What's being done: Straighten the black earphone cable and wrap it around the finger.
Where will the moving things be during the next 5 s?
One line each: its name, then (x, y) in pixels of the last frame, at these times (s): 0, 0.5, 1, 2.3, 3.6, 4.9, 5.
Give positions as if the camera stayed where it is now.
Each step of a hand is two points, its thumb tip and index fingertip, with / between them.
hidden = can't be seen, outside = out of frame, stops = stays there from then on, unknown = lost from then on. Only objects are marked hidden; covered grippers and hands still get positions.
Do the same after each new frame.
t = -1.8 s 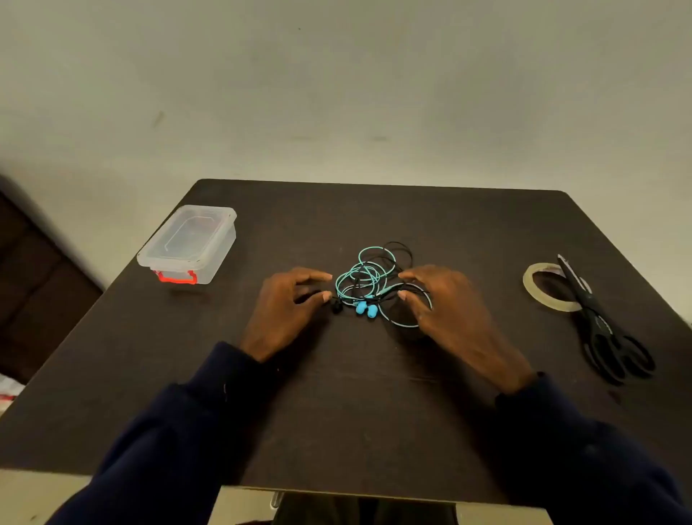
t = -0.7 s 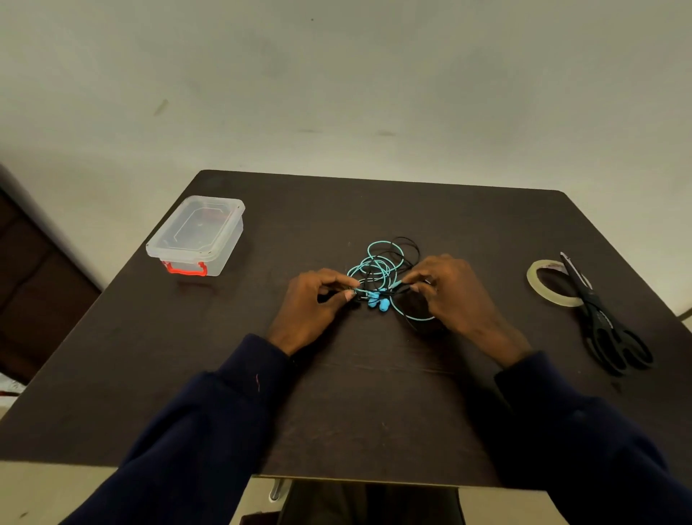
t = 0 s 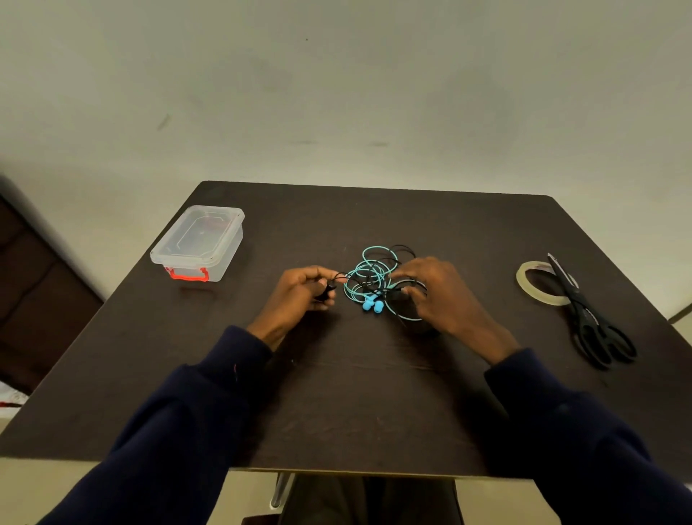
black wired earphones: (378, 285) (369, 261) (368, 284) (308, 280) (311, 287) (294, 271) (296, 275)
left hand: (320, 283)/(341, 281) (310, 220)/(313, 237) (297, 291)/(292, 314) (289, 243)/(303, 240) (321, 270)/(326, 269) (248, 282)/(275, 264) (276, 286)/(312, 263)
right hand: (405, 291)/(390, 275) (384, 269)/(381, 270) (405, 254)/(402, 261) (341, 254)/(345, 259) (336, 269)/(341, 272) (375, 291)/(370, 288) (359, 294)/(356, 291)

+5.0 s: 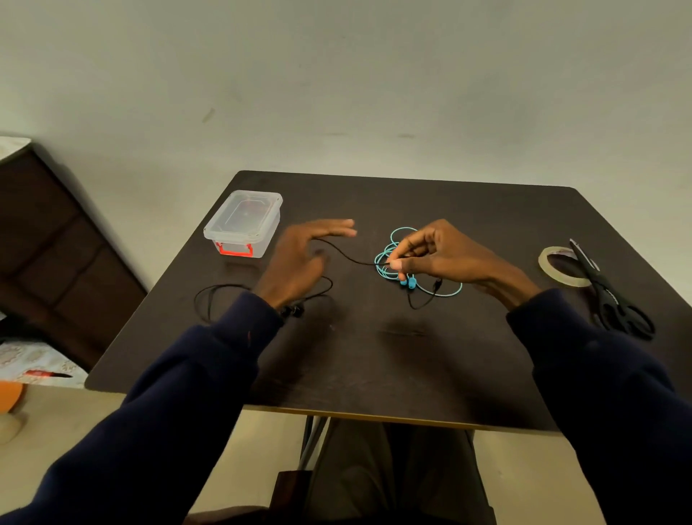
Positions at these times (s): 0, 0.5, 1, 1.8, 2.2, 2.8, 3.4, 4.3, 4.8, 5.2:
black wired earphones: (335, 249) (349, 267) (349, 256) (358, 257) (361, 257) (349, 249) (358, 264) (331, 269) (331, 280) (349, 280)
left hand: (319, 257)/(352, 237) (356, 263)/(360, 272) (343, 255)/(348, 262) (351, 252)/(359, 252) (357, 249)/(365, 251) (351, 251)/(360, 250) (357, 257)/(363, 252) (321, 274)/(325, 268) (311, 278)/(315, 272) (338, 317)/(343, 286)
right hand: (394, 265)/(390, 263) (389, 265)/(380, 257) (405, 248)/(398, 248) (386, 257)/(386, 252) (378, 250)/(382, 256) (384, 263)/(378, 255) (387, 265)/(390, 257) (435, 242)/(427, 253) (432, 248)/(427, 261) (419, 207)/(407, 215)

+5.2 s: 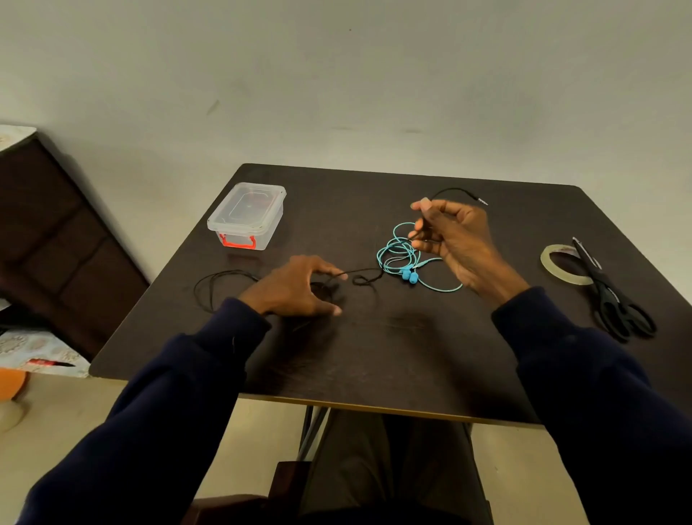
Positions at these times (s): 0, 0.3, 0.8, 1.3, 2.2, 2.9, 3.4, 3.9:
black wired earphones: (351, 273) (359, 285) (345, 363) (336, 306) (340, 287) (347, 289) (319, 281) (322, 274)
left hand: (340, 310)/(346, 279) (371, 251)/(376, 282) (343, 223)/(343, 192) (297, 188)/(305, 203) (162, 176)/(159, 173) (316, 229)/(333, 228) (320, 212)/(332, 195) (326, 256)/(346, 259)
right hand: (423, 202)/(411, 210) (406, 179)/(393, 183) (383, 212)/(367, 221) (383, 240)/(380, 244) (417, 281)/(413, 287) (352, 223)/(340, 229) (320, 272)/(315, 277) (333, 259)/(332, 252)

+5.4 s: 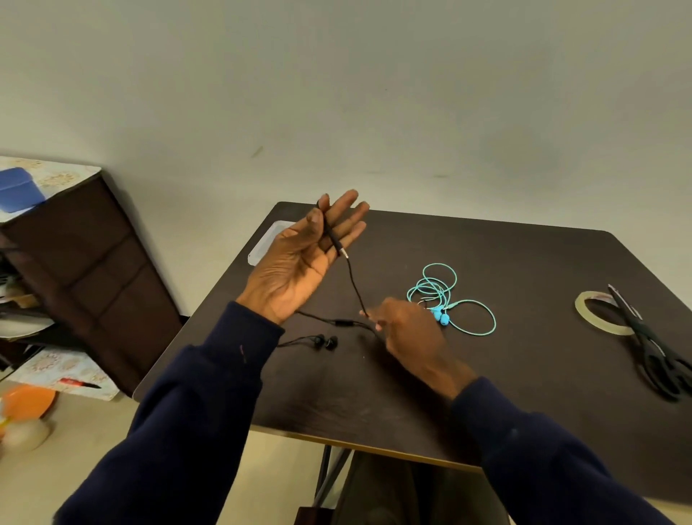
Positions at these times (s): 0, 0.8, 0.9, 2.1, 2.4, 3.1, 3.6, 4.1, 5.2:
black wired earphones: (355, 288) (359, 299) (357, 305) (368, 304) (349, 267) (326, 288) (364, 295) (328, 274) (368, 274)
left hand: (328, 216)/(343, 202) (357, 283)/(371, 304) (358, 283)/(367, 297) (363, 275)/(363, 302) (324, 233)/(323, 236) (312, 244)/(331, 250) (364, 277)/(376, 298) (324, 230)/(336, 225) (354, 263)/(367, 276)
right hand: (383, 320)/(368, 318) (384, 265)/(386, 264) (378, 265)/(379, 269) (382, 270)/(374, 273) (369, 282)/(354, 280) (362, 340)/(356, 332) (380, 252)/(375, 259) (360, 330)/(347, 326) (392, 246)/(387, 247)

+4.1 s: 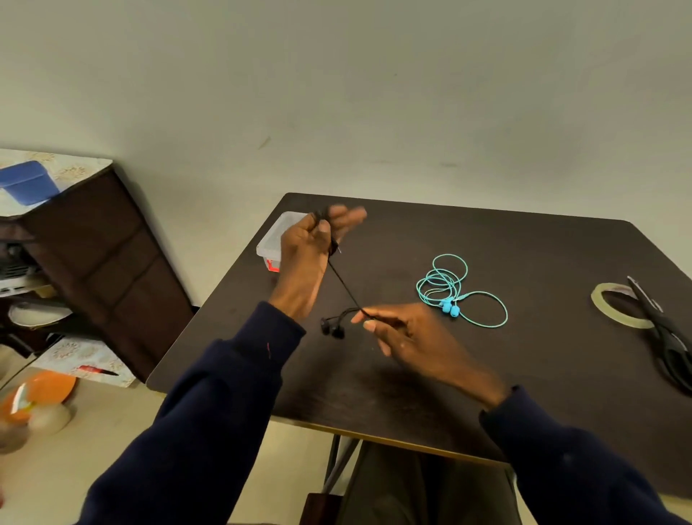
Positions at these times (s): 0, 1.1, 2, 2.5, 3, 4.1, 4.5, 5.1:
black wired earphones: (335, 265) (376, 266) (380, 292) (366, 264) (374, 288) (398, 320) (403, 315) (414, 306)
left hand: (331, 221)/(343, 215) (361, 254)/(375, 267) (376, 261)/(400, 296) (358, 243)/(371, 244) (370, 266)/(391, 269) (415, 314)/(442, 321) (411, 306)/(424, 322) (422, 306)/(428, 309)
right hand: (368, 322)/(354, 318) (400, 237)/(395, 238) (407, 245)/(399, 245) (383, 302)/(369, 302) (403, 302)/(395, 298) (423, 297)/(411, 290) (431, 307)/(416, 290) (434, 303)/(424, 289)

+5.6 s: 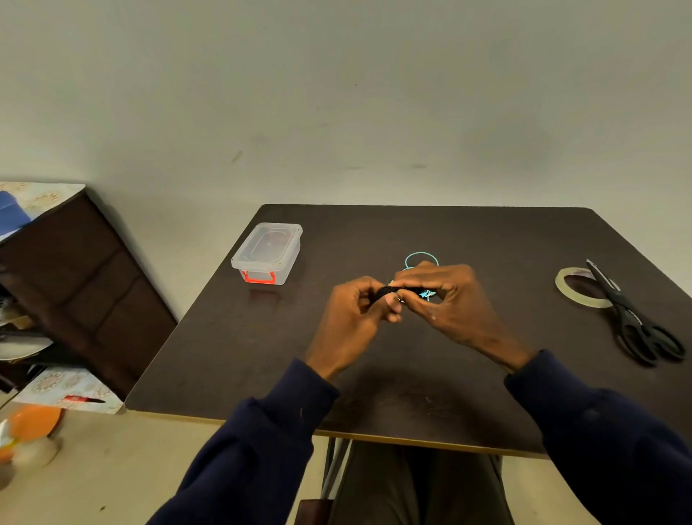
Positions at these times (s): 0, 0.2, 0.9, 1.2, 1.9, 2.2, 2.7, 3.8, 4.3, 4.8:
black wired earphones: (387, 292) (386, 290) (383, 292) (379, 293) (372, 318) (370, 307) (366, 301) (370, 302) stops
left hand: (393, 296)/(392, 301) (395, 289)/(393, 298) (382, 293)/(382, 305) (374, 291)/(379, 302) (372, 307)/(374, 324) (365, 293)/(371, 302) (357, 288)/(368, 295) (357, 287)/(359, 298) (362, 290)/(369, 296) (361, 291)/(369, 298)
right hand: (401, 292)/(391, 282) (401, 286)/(395, 279) (391, 291)/(383, 286) (384, 292)/(379, 289) (385, 289)/(372, 282) (375, 288)/(369, 281) (372, 292)/(367, 282) (385, 302)/(364, 285) (378, 308)/(376, 290) (378, 314)/(386, 281)

